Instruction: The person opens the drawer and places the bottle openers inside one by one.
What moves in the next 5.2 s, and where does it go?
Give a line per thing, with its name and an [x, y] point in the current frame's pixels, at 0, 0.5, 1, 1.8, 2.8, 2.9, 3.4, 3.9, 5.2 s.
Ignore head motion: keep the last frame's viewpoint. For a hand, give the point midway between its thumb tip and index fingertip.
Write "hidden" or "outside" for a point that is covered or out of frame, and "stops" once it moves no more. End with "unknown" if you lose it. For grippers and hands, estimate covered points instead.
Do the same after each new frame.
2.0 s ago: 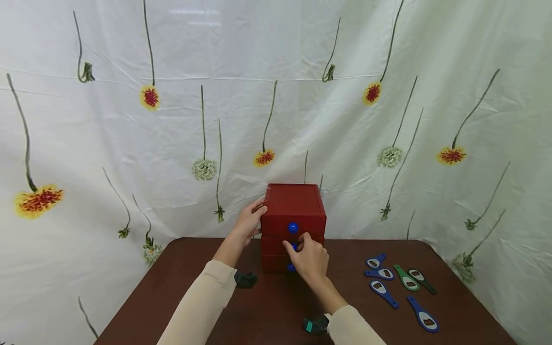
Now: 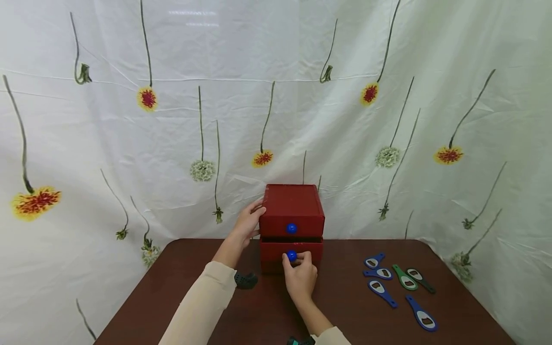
red drawer with blue knob: [292, 247] [292, 250] [291, 252] [291, 256] [291, 263] [291, 264] [291, 267] [292, 270] [292, 274]
right hand: [278, 255] [277, 258] [277, 261] [278, 267] [276, 277] [276, 278] [276, 284] [276, 291] [279, 301]

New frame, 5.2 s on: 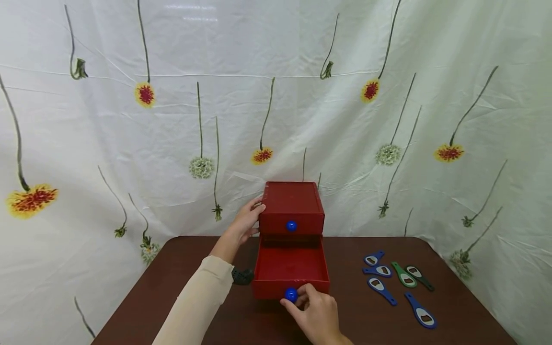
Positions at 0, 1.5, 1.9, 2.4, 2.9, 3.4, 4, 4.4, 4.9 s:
blue bottle opener: [381, 290] [381, 290] [381, 290] [381, 290] [377, 285] [378, 284] [362, 259] [333, 243] [299, 247]
right hand: [279, 299] [343, 262] [354, 271] [362, 286] [363, 284] [364, 286] [349, 257] [320, 244] [286, 249]

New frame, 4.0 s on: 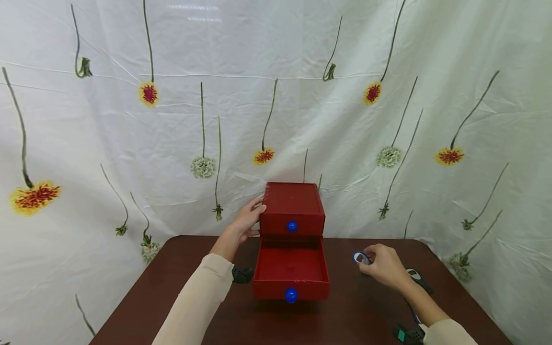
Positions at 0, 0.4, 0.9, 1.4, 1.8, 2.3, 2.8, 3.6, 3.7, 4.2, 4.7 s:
blue bottle opener: [363, 260] [335, 244] [301, 247] [279, 254] stops
right hand: [350, 258] [321, 245] [287, 249] [266, 252] [264, 245] [277, 245] [297, 249] [334, 259] [339, 260] [354, 266] [377, 282]

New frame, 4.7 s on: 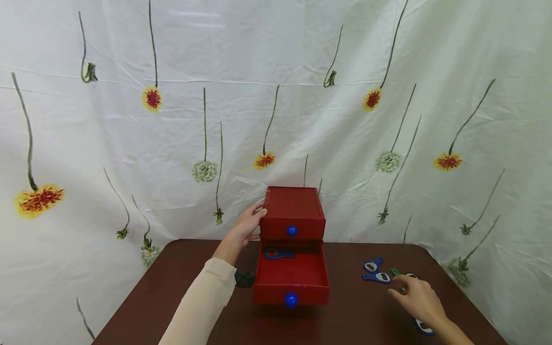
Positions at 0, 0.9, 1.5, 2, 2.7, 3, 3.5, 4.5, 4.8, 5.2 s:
blue bottle opener: [423, 325] [413, 310] [410, 307] [395, 291] [375, 268] [357, 254] [325, 247] [277, 254] [270, 266] [279, 266]
right hand: [377, 285] [394, 311] [397, 311] unknown

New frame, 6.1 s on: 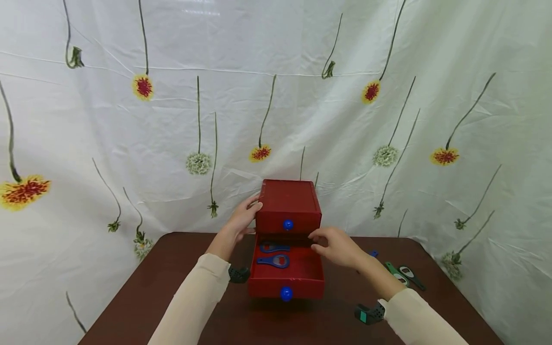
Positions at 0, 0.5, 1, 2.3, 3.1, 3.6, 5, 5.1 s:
blue bottle opener: [369, 271] [369, 271] [369, 271] [369, 271] [369, 270] [369, 271] [356, 254] [354, 253]
right hand: [300, 243] [325, 246] [340, 247] [358, 265] [360, 270] [360, 271] [346, 256] [344, 255]

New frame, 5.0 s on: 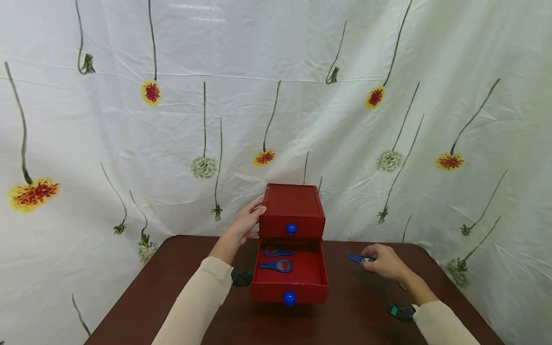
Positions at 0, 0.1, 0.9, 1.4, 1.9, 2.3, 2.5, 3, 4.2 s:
blue bottle opener: [361, 259] [359, 258] [342, 251] [320, 249] [302, 249] [300, 248] [301, 264] stops
right hand: [350, 261] [348, 260] [330, 252] [309, 252] [294, 253] [292, 251] [291, 247] [294, 250] [285, 286]

